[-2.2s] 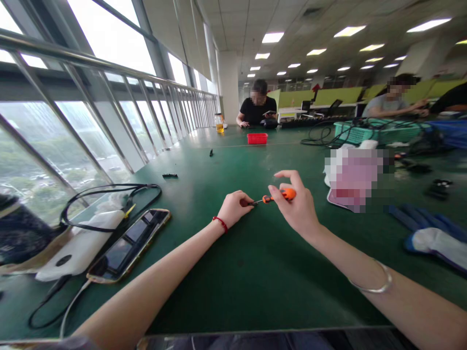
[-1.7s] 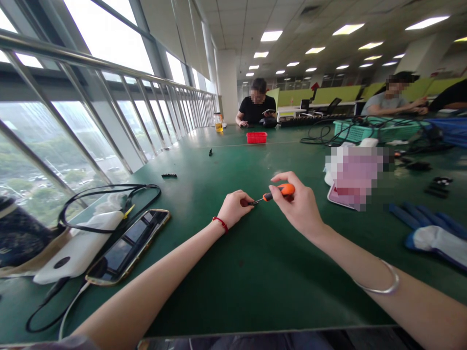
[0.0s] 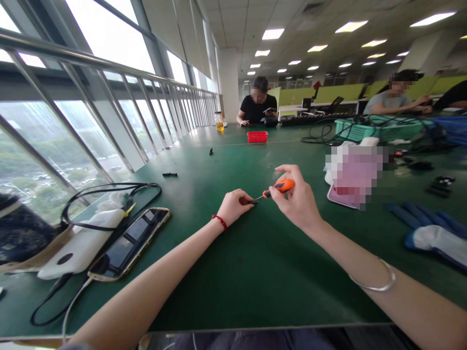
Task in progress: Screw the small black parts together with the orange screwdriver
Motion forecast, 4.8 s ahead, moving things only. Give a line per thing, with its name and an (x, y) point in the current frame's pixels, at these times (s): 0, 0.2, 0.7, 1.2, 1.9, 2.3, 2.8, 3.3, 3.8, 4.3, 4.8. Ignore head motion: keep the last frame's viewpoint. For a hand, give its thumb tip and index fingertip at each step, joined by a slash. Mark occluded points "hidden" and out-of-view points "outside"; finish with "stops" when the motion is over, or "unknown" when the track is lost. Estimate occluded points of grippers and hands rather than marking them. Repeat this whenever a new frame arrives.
right hand: (271, 189)/(275, 175) (270, 187)/(272, 181) (269, 192)/(273, 173) (267, 195)/(272, 171) (286, 182)/(286, 190) (286, 183)/(285, 192) (278, 183)/(281, 177) (275, 182)/(281, 170) (273, 184)/(278, 179) (275, 181)/(278, 184) (274, 180)/(277, 184)

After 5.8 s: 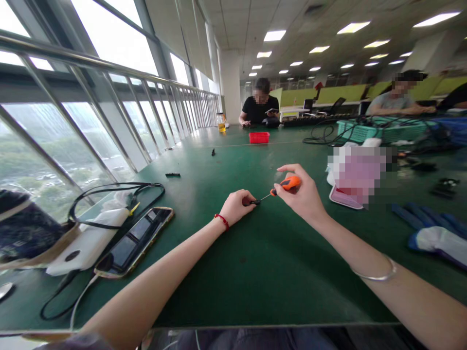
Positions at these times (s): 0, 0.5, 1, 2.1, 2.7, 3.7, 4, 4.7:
orange screwdriver: (281, 189) (279, 185) (282, 187) (271, 195) (271, 198) (271, 200) stops
right hand: (275, 187)/(278, 175) (275, 189)/(281, 168) (276, 187)/(284, 167) (262, 202)/(260, 197) (265, 204)/(262, 201) (265, 206)/(263, 203) stops

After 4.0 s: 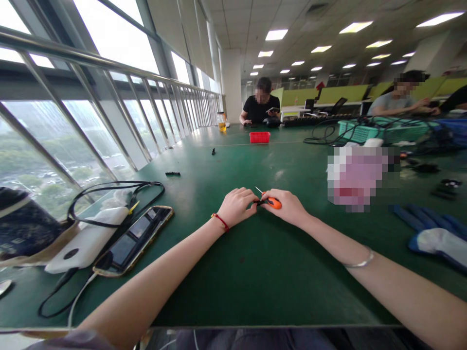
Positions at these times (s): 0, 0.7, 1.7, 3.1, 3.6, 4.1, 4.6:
orange screwdriver: (271, 199) (269, 201) (271, 198) (281, 189) (278, 192) stops
small black plastic part assembly: (260, 202) (259, 202) (260, 201) (251, 203) (190, 191) stops
left hand: (254, 204)/(257, 203) (255, 200)/(256, 198) (259, 203)/(259, 202) (254, 206)/(254, 206) (192, 190)/(189, 190) (188, 188)/(184, 189) (188, 189)/(184, 190)
right hand: (264, 206)/(262, 203) (261, 207)/(262, 203) (262, 202)/(260, 202) (274, 191)/(271, 191) (271, 195)/(268, 194) stops

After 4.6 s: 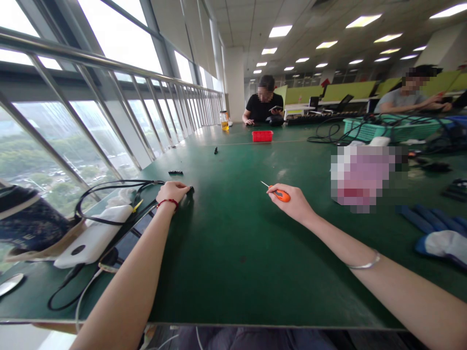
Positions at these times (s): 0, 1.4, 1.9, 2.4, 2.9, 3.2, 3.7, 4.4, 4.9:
orange screwdriver: (278, 193) (286, 178) (284, 190) stops
small black plastic part assembly: (190, 191) (243, 194) (251, 203) stops
left hand: (190, 188)/(186, 189) (244, 196)/(244, 196) (251, 206)/(254, 204) stops
right hand: (271, 196)/(268, 197) (286, 176)/(288, 180) (277, 184)/(284, 190) (276, 182)/(285, 191) (278, 181)/(282, 183) (278, 183)/(285, 174) (277, 182)/(280, 185) (280, 186)/(282, 174) (278, 180)/(282, 183)

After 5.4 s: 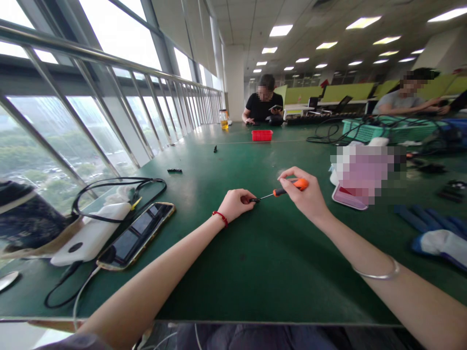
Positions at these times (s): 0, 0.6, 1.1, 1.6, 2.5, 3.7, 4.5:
right hand: (281, 180)/(282, 185) (282, 179)/(284, 183) (282, 184)/(285, 174) (280, 180)/(283, 178) (278, 181)/(281, 182) (275, 188)/(278, 192) (271, 191)/(275, 185)

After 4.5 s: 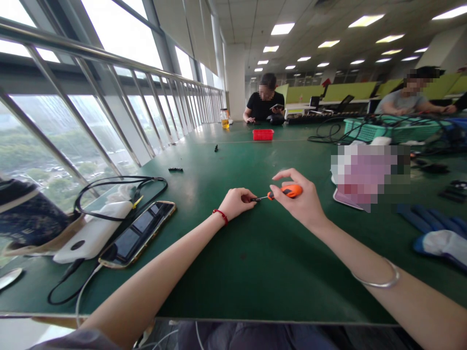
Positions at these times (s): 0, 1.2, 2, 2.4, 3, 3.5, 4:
orange screwdriver: (281, 193) (281, 194) (273, 190) (270, 194) (269, 196) (269, 197) (271, 190)
small black plastic part assembly: (251, 199) (251, 199) (256, 194) (260, 196) stops
right hand: (272, 190)/(276, 184) (274, 189)/(277, 180) (266, 198)/(266, 193) (265, 201)/(263, 197) (264, 203)/(263, 200) (262, 204)/(262, 201) (265, 199)/(262, 195)

